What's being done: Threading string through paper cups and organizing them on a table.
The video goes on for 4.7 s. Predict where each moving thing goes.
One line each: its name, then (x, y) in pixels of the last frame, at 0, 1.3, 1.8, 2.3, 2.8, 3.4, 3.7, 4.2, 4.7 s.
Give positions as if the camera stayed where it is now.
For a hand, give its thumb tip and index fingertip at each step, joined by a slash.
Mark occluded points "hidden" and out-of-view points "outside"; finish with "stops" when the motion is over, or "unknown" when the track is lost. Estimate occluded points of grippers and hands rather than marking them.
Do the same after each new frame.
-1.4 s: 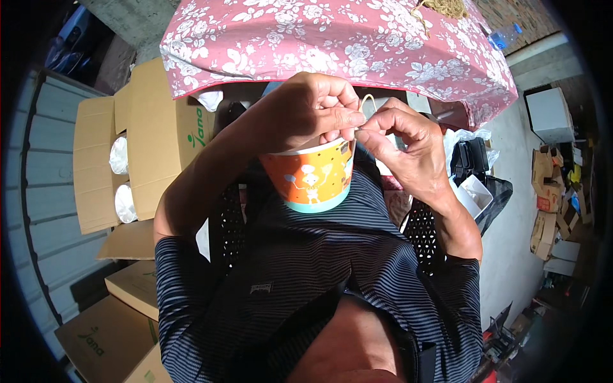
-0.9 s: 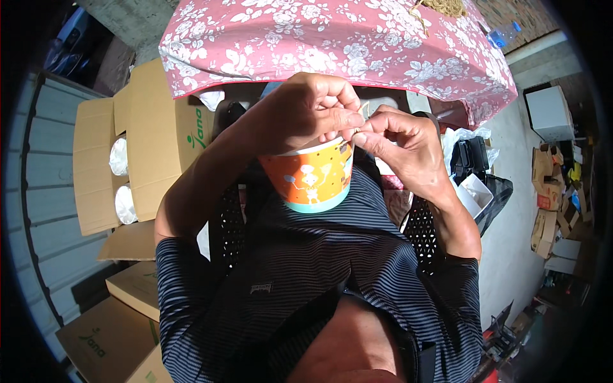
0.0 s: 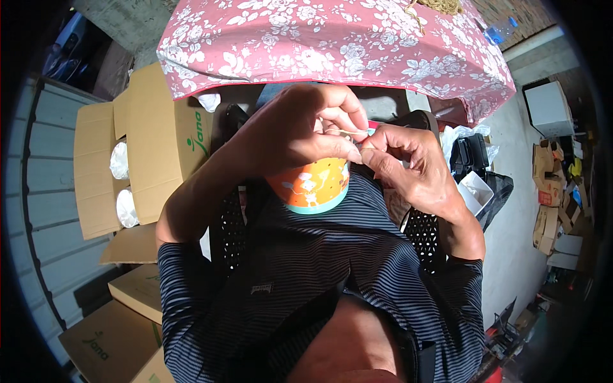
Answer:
piece of tan twine: (354, 133) (349, 138) (350, 139) (353, 145) (360, 144) (357, 137) (354, 143) (352, 140) (356, 148)
left hand: (351, 156)/(358, 128) (348, 139)/(342, 120) (349, 140)/(342, 125) (345, 134)/(349, 124) (347, 136)/(348, 132) (356, 132)/(355, 133) (353, 138)/(355, 135) (319, 133)/(339, 114) (345, 166)/(355, 136)
right hand: (366, 154)/(366, 161) (359, 143)/(356, 142) (361, 146)/(358, 148) (362, 150)/(362, 147) (370, 143)/(370, 140) (363, 146)/(369, 142) (371, 143)/(371, 147) (379, 144)/(382, 153) (389, 143)/(387, 130)

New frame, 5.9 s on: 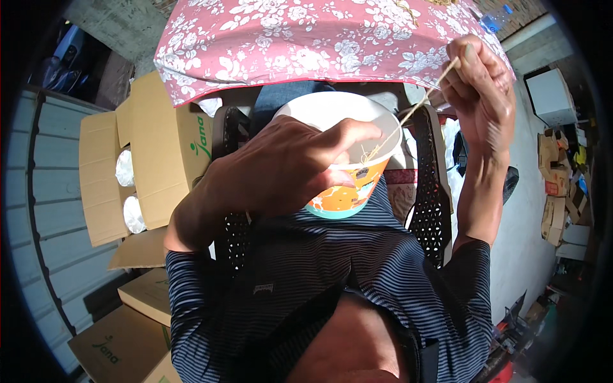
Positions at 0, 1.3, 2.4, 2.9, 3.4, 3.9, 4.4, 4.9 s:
orange printed paper cup: (343, 155) (316, 118) (286, 148) (287, 148) (292, 147) (295, 143) (298, 143) (295, 149)
piece of tan twine: (414, 109) (354, 134) (300, 66) (310, 73) (318, 72) (335, 86) (331, 82) (341, 89)
left hand: (341, 176)/(366, 146) (329, 157)/(330, 120) (275, 126)/(290, 96) (299, 114)/(301, 110) (317, 98)/(319, 95) (313, 81)/(313, 96) (326, 86)/(322, 99) (299, 125)/(309, 112)
right hand: (467, 47)/(450, 57) (327, 137)/(345, 145) (338, 31)/(298, 30) (342, 31)/(311, 28) (351, 35)/(311, 33) (376, 32)/(357, 26) (328, 92)/(317, 78) (349, 89)/(345, 94)

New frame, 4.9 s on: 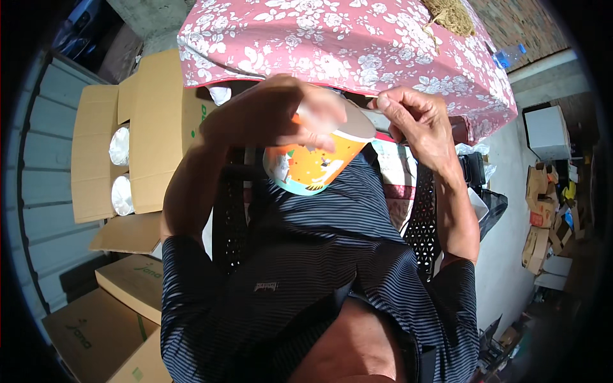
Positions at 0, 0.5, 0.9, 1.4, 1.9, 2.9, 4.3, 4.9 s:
orange printed paper cup: (318, 151) (307, 142) (302, 144) (306, 146) (315, 139) (310, 133) (317, 130) (335, 135)
piece of tan twine: (370, 101) (342, 126) (333, 137) (343, 122) (357, 115) (339, 151) (368, 154) (363, 158)
left hand: (326, 128)/(336, 118) (290, 135)/(298, 125) (283, 154)/(289, 141) (294, 150)/(292, 127) (313, 143)/(302, 115) (322, 159)/(325, 121) (350, 142)/(350, 142) (362, 137)/(367, 138)
right hand: (378, 103)/(371, 107) (350, 132)/(342, 124) (340, 138)/(339, 139) (347, 128)/(345, 131) (350, 148)/(351, 147) (348, 157)/(353, 160) (377, 160)/(380, 153) (372, 155)/(381, 150)

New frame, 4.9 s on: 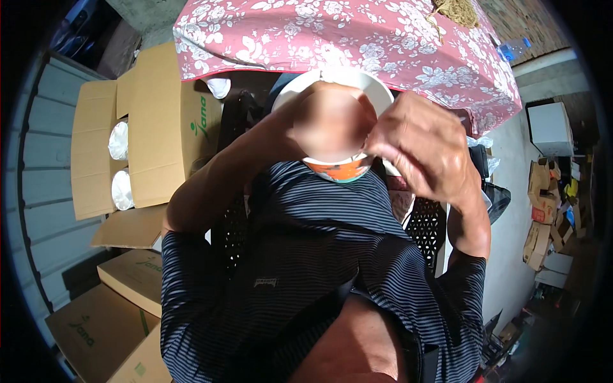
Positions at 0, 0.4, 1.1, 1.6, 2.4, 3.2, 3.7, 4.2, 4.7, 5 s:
orange printed paper cup: (335, 124) (351, 129) (354, 127) (357, 128) (363, 130) (371, 131) stops
piece of tan twine: (365, 148) (369, 136) (378, 133) (389, 126) (390, 132) (406, 141) (418, 142) (412, 148) stops
left hand: (363, 126)/(369, 127) (371, 138)/(368, 144) (375, 123)/(377, 129) (382, 129)/(384, 131) (386, 123)/(390, 134) (409, 134)/(410, 142) (418, 142)/(417, 148) (414, 147)/(416, 151) (411, 145)/(410, 152) (413, 151)/(409, 158)
right hand: (374, 145)/(384, 140) (380, 119)/(389, 113) (394, 135)/(393, 124) (390, 157)/(397, 130) (401, 140)/(404, 125) (403, 134)/(404, 129) (411, 144)/(406, 136) (407, 152)/(397, 141) (386, 147)/(397, 145) (394, 150)/(401, 150)

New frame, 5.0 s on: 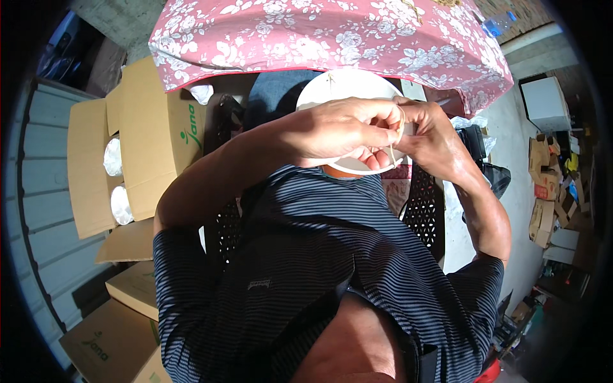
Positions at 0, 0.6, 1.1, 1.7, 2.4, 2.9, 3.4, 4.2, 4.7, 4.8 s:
orange printed paper cup: (350, 124) (356, 121) (363, 121) (364, 127) (368, 128) (368, 127) (369, 124) (366, 126) stops
piece of tan twine: (398, 132) (401, 129) (400, 142) (399, 146) (393, 145) (393, 148) (395, 151) (395, 151) stops
left hand: (395, 136)/(392, 145) (393, 143)/(388, 148) (404, 149)/(404, 157) (393, 172)/(403, 149) (395, 165)/(395, 140) (394, 161)/(389, 140) (397, 162)/(396, 156) (399, 159)/(394, 161) (399, 166)/(397, 163) (397, 168)/(397, 163)
right hand: (376, 138)/(384, 137) (401, 150)/(405, 146) (393, 180)/(401, 171) (401, 162)/(408, 158) (406, 178)/(412, 166) (411, 173)/(418, 168) (410, 175)/(415, 170) (409, 171)/(413, 163) (411, 175)/(415, 169) (413, 175)/(416, 169)

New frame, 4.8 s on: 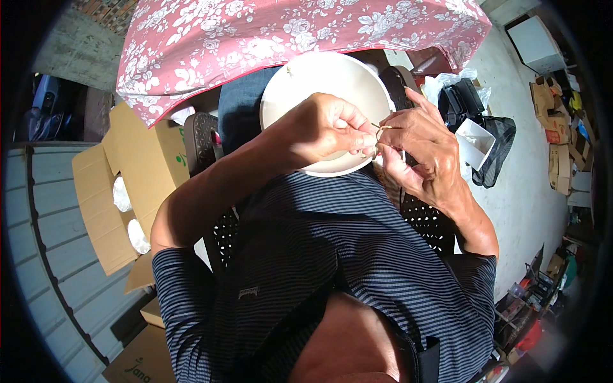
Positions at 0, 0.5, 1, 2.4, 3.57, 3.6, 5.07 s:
orange printed paper cup: (326, 113) (314, 112) (314, 101) (222, 11) outside outside hidden
piece of tan twine: (379, 129) (376, 112) (385, 118) outside outside stops
left hand: (367, 145)/(369, 140) (355, 153)/(359, 143) (363, 145)/(353, 141) outside outside outside unknown
right hand: (386, 149)/(386, 141) (391, 133)/(394, 126) (401, 106)/(389, 101) (256, 55)/outside unknown

